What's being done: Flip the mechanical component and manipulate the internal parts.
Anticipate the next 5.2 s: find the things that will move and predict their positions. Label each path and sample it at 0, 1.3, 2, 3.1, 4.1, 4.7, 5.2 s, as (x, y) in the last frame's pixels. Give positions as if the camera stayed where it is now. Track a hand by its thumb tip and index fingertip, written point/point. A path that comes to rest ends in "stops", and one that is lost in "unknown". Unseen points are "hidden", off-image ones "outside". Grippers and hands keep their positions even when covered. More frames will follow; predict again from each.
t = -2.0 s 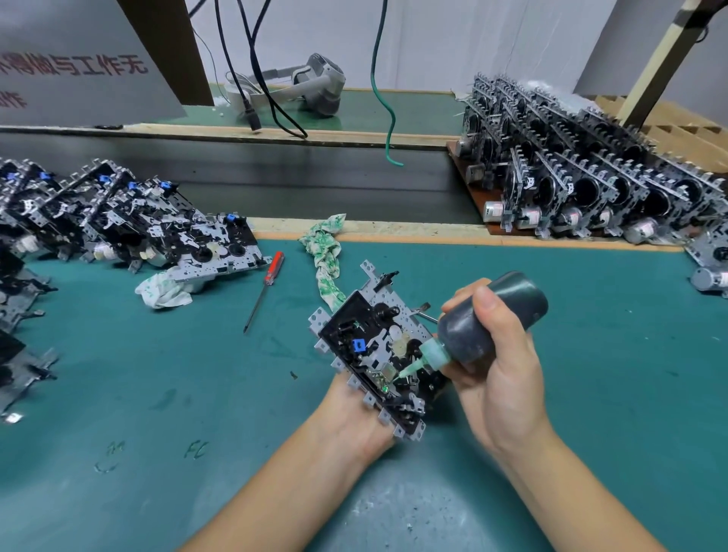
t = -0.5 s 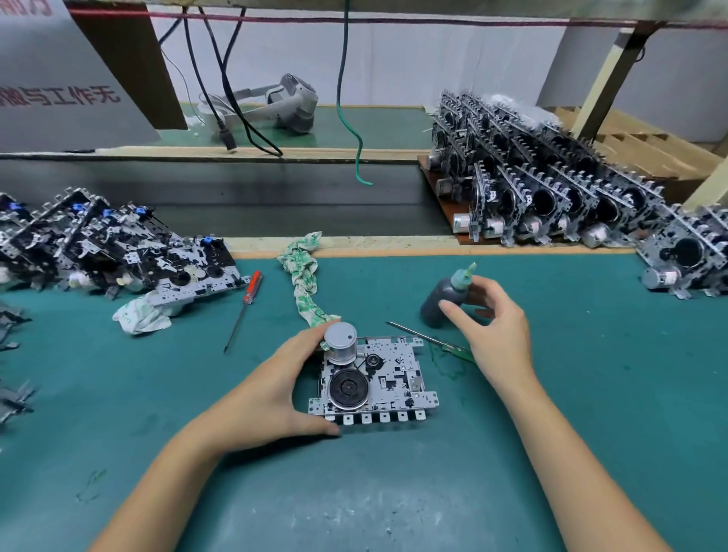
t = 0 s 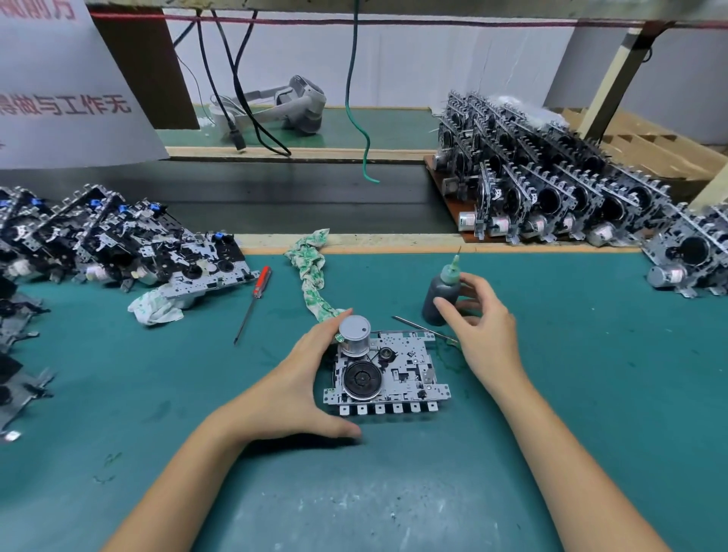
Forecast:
metal cassette mechanism with motor: (384, 370) (380, 378) (356, 357) (362, 362) stops
green-handled screwdriver: (435, 333) (435, 333) (435, 333) (455, 350) (460, 414) (463, 411) (443, 356)
left hand: (364, 433)/(357, 313) (372, 425)/(376, 313) (332, 289)/(418, 325) (331, 311)/(394, 340) (340, 309)/(394, 340) (343, 308)/(394, 335) (325, 302)/(394, 337)
right hand: (435, 298)/(449, 275) (394, 427)/(382, 302) (378, 358)/(370, 379) (428, 328)/(436, 358) (391, 367)/(430, 408) (387, 367)/(441, 405) (392, 370)/(403, 363)

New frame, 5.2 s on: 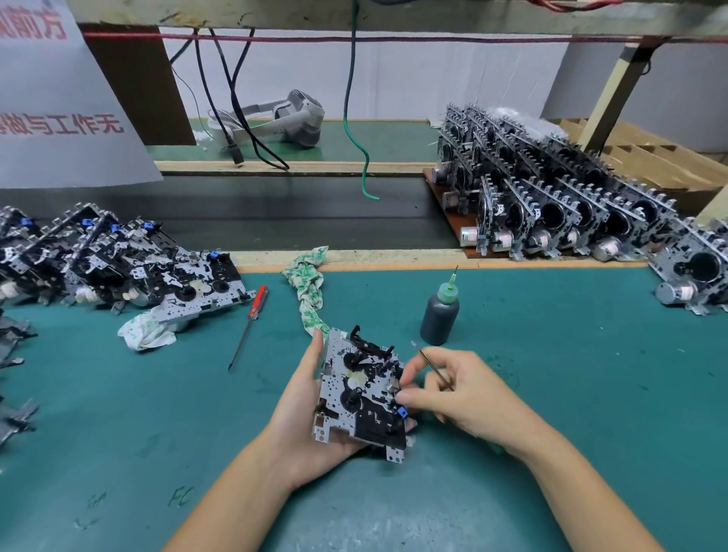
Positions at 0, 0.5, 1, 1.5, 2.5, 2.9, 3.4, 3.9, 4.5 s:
metal cassette mechanism with motor: (363, 390) (362, 394) (361, 394) (362, 394) (373, 430) (386, 396) (391, 370) (392, 380) (393, 390)
left hand: (324, 326)/(396, 362) (334, 331)/(399, 363) (336, 333)/(395, 365) (335, 335)/(395, 362) (379, 350)/(417, 388) (351, 346)/(319, 375) (395, 428)/(335, 388) (383, 431)/(325, 434) (395, 450)/(328, 450)
right hand: (394, 399)/(406, 391) (389, 402)/(407, 393) (389, 403)/(401, 401) (391, 398)/(400, 395) (425, 444)/(425, 398) (422, 432)/(455, 417) (417, 411)/(458, 407) (416, 421)/(456, 411) (413, 434)/(459, 414)

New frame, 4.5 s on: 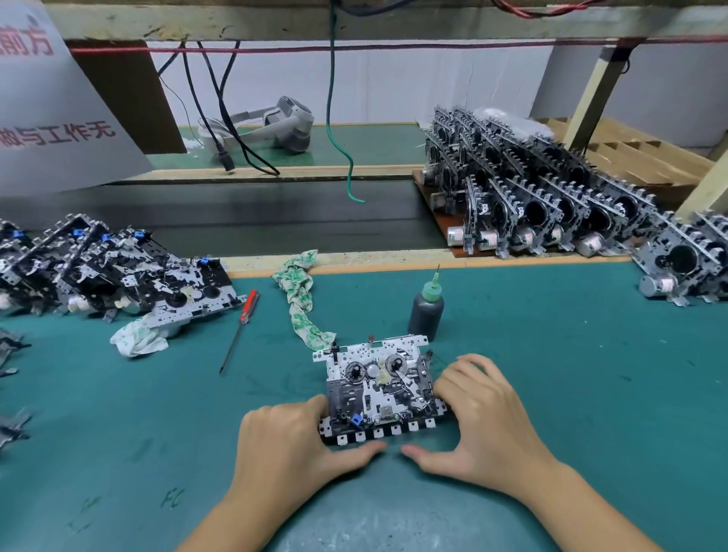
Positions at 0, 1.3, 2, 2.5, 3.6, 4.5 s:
metal cassette mechanism with motor: (380, 388) (382, 385) (379, 385) (377, 386) (357, 394) (367, 382)
left hand: (381, 446)/(317, 448) (358, 434)/(305, 439) (377, 451)/(313, 437) (375, 447)/(320, 437) (300, 344)/(283, 404) (372, 354)/(371, 353)
right hand: (400, 430)/(445, 410) (406, 423)/(444, 408) (406, 413)/(442, 407) (402, 414)/(442, 409) (394, 366)/(415, 435) (379, 396)/(382, 352)

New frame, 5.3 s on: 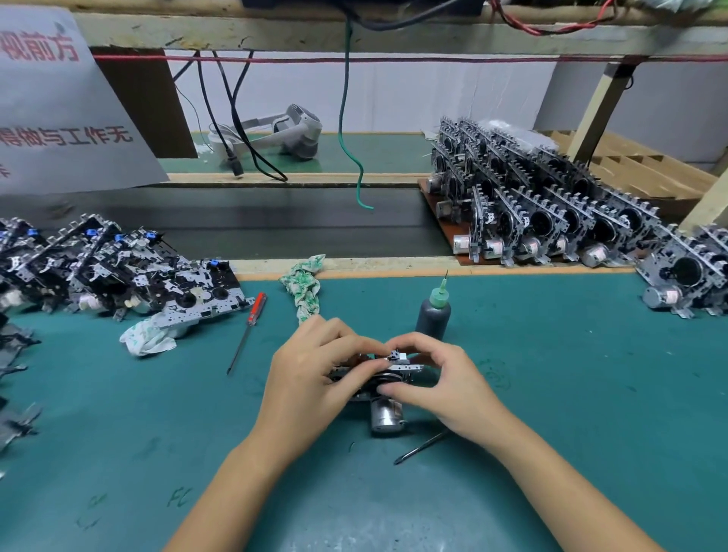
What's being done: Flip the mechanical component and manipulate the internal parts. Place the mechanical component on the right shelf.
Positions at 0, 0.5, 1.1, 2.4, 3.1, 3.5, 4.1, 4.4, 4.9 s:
metal cassette mechanism with motor: (379, 385) (382, 384) (378, 385) (429, 380) (647, 296) (655, 282) (641, 277) stops
left hand: (385, 351)/(388, 346) (392, 350)/(387, 353) (391, 352)/(392, 352) (443, 342)/(428, 328) (658, 294)/(623, 257) (636, 297)/(627, 296) (456, 292)/(480, 313) (86, 394)/(96, 377) outside
right hand: (374, 389)/(377, 355) (377, 388)/(377, 352) (407, 402)/(409, 382) (443, 362)/(469, 369) (659, 271)/(676, 279) (670, 253)/(683, 261) (456, 281)/(470, 313) (109, 394)/(131, 401) outside

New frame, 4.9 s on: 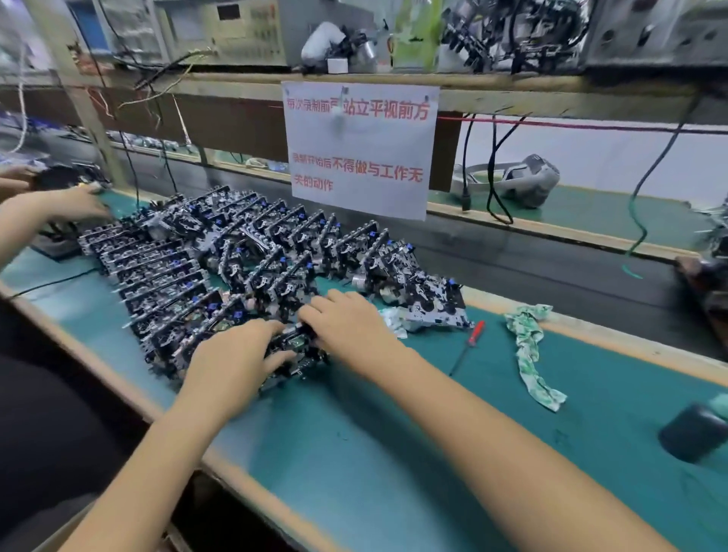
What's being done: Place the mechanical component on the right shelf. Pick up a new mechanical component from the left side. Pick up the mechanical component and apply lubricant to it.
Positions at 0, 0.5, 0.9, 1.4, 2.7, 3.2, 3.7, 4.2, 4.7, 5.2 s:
metal cassette mechanism with motor: (290, 351) (545, 390) (598, 449) (625, 448) (673, 485) (636, 476) (636, 474) (638, 474) (658, 482) (661, 509)
dark squeeze bottle with green nozzle: (696, 430) (696, 430) (696, 430) (696, 430) outside (727, 476) (712, 479) (711, 480) outside outside
left hand: (298, 339)/(286, 312) (515, 415)/(524, 380) (591, 519)/(592, 399) (598, 523)/(605, 387) outside/(640, 392) outside/(617, 425) outside/(623, 426) outside/(626, 425) (636, 549)/(623, 426) outside/(631, 436)
right hand: (308, 320)/(297, 304) (559, 418)/(567, 393) (617, 494)/(627, 489) (686, 466)/(671, 461) outside (724, 451)/(695, 460) (695, 451)/(685, 461) (694, 451)/(681, 460) outside outside

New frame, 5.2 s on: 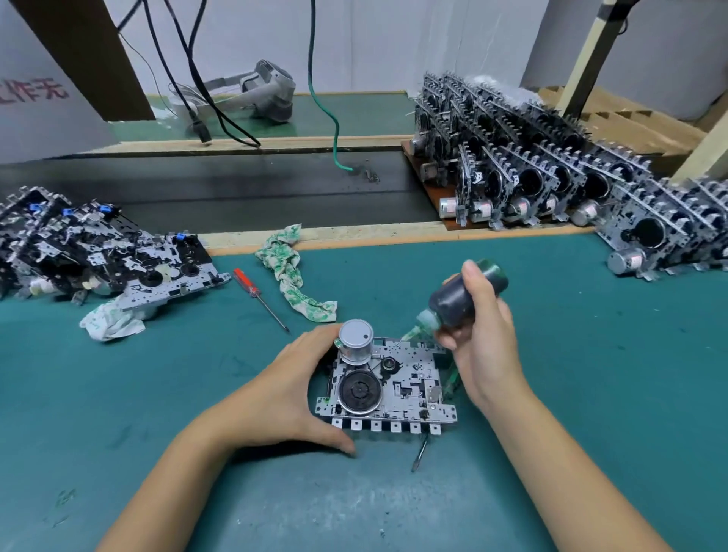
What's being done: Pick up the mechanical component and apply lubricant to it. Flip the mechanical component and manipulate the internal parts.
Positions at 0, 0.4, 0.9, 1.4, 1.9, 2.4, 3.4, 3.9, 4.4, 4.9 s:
metal cassette mechanism with motor: (384, 385) (392, 364) (339, 347) (340, 351) (340, 350) (365, 365) (352, 364) (349, 353) (346, 364) (344, 356)
dark squeeze bottle with green nozzle: (461, 298) (513, 285) (443, 315) (434, 321) (434, 323) (466, 276) (429, 298) stops
left hand: (361, 457)/(364, 327) (361, 315)/(366, 310) (355, 333)/(372, 326) (360, 336)/(374, 328) (364, 334)/(379, 322) (354, 316)/(352, 313) (352, 343)/(349, 321) (299, 283)/(340, 295) (307, 296)/(387, 317) (293, 311)/(373, 324)
right hand: (465, 265)/(453, 285) (537, 251)/(501, 268) (457, 288)/(422, 298) (435, 296)/(404, 308) (427, 296)/(410, 311) (456, 273)/(476, 271) (365, 435)/(352, 301) (357, 424)/(342, 319) (344, 380)/(364, 408) (426, 450)/(428, 431)

